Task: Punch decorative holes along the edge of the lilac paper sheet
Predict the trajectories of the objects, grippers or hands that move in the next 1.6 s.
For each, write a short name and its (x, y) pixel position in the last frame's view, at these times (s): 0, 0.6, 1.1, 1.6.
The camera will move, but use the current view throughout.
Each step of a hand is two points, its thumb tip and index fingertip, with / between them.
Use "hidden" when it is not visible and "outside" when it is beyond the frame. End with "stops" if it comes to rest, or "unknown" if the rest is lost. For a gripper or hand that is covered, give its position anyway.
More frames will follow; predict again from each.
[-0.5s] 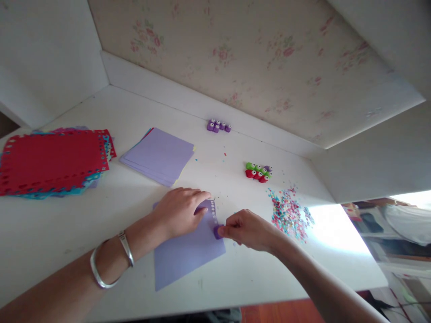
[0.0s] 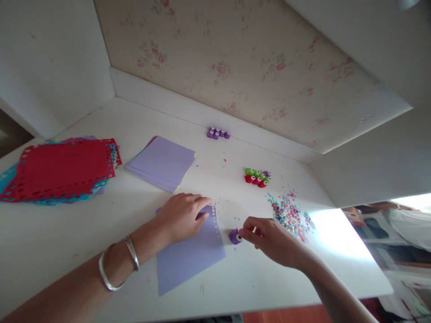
small purple craft punch: (235, 236) (241, 213) (265, 166) (262, 170)
right hand: (239, 232)/(245, 242) (247, 213)/(243, 213) (268, 163)/(267, 164) (264, 169)/(262, 170)

